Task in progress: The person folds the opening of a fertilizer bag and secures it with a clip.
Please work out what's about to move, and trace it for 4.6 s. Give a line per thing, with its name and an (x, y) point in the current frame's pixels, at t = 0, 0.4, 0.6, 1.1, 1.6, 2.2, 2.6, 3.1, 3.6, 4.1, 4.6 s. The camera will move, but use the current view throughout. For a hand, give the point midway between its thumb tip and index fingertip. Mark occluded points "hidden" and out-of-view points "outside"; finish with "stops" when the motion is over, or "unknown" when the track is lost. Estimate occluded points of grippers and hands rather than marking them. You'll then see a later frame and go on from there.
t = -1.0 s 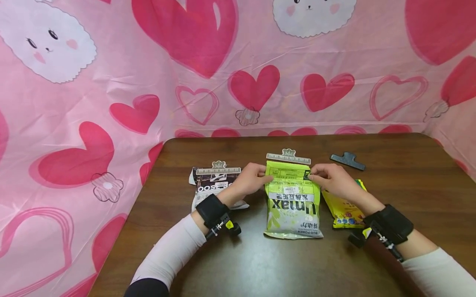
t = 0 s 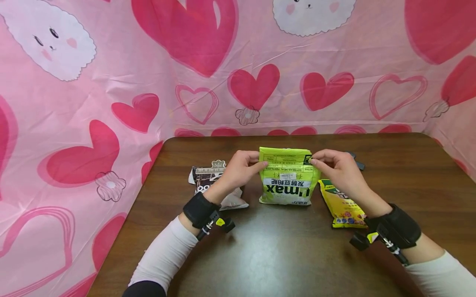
lime green and white Umax fertilizer bag: (287, 177) (286, 178) (285, 179) (286, 179) (285, 179) (285, 180) (285, 181) (285, 181) (284, 185) stops
left hand: (256, 166) (264, 166) (262, 166) (252, 164) (264, 172) (267, 177) (267, 176) (265, 175) (264, 178) stops
right hand: (309, 162) (310, 164) (315, 165) (316, 172) (308, 176) (305, 179) (305, 179) (306, 180) (307, 180) stops

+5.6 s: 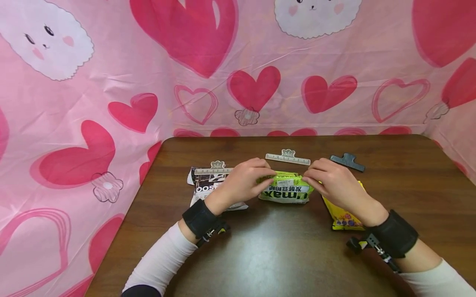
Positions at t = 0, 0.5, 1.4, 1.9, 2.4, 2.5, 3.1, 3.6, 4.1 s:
right hand: (302, 182) (286, 180) (281, 179) (284, 181) (285, 182) (284, 182) (293, 185) (295, 185) (310, 191)

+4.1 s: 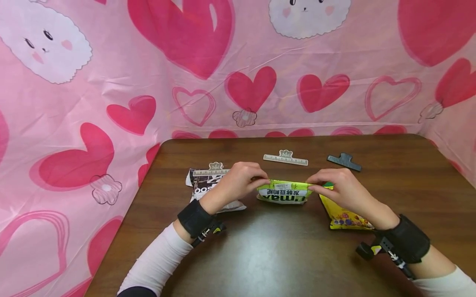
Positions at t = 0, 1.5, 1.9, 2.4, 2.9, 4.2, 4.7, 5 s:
left hand: (267, 184) (256, 183) stops
right hand: (307, 189) (302, 185) (302, 173) (291, 157) (285, 151) (285, 156) (287, 151) (290, 150)

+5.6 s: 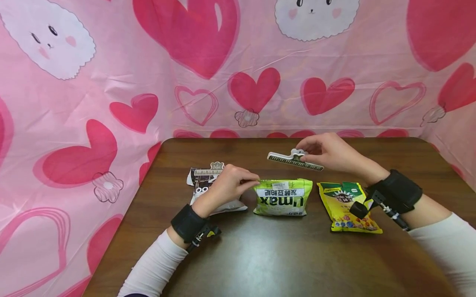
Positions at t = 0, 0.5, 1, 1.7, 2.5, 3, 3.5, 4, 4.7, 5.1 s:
white piano-key clip: (295, 160) (294, 167) (294, 168) (291, 176) (288, 184) stops
right hand: (297, 157) (295, 164) (297, 166) (294, 173) (288, 180) (287, 183) stops

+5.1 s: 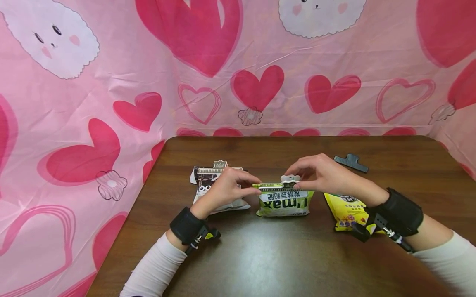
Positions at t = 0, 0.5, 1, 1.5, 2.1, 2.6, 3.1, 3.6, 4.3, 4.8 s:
lime green and white Umax fertilizer bag: (283, 200) (284, 199) (281, 199) (280, 194) (279, 192) stops
white piano-key clip: (289, 186) (290, 186) (287, 183) (282, 174) (280, 171) stops
left hand: (259, 190) (259, 191) (258, 187) (257, 175) (257, 171) (257, 172) (257, 173) (257, 169) (309, 183) (328, 185)
right hand: (288, 185) (295, 186) (300, 187) (295, 178) (291, 173) (290, 174) (290, 174) (296, 173) (345, 176) (363, 185)

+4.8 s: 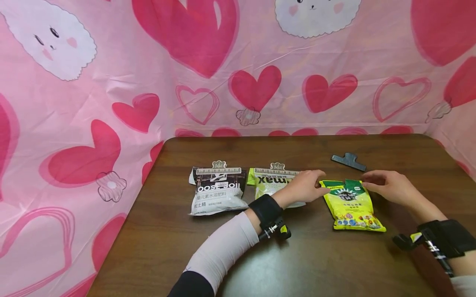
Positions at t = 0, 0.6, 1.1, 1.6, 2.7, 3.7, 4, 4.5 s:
yellow fertilizer bag with green top: (351, 205) (350, 206) (347, 207) (347, 202) (339, 182) stops
left hand: (327, 184) (324, 185) (323, 186) (326, 183) (325, 167) (327, 169) (327, 169) (326, 177)
right hand: (361, 183) (359, 188) (356, 188) (360, 183) (362, 171) (368, 176) (366, 177) (362, 180)

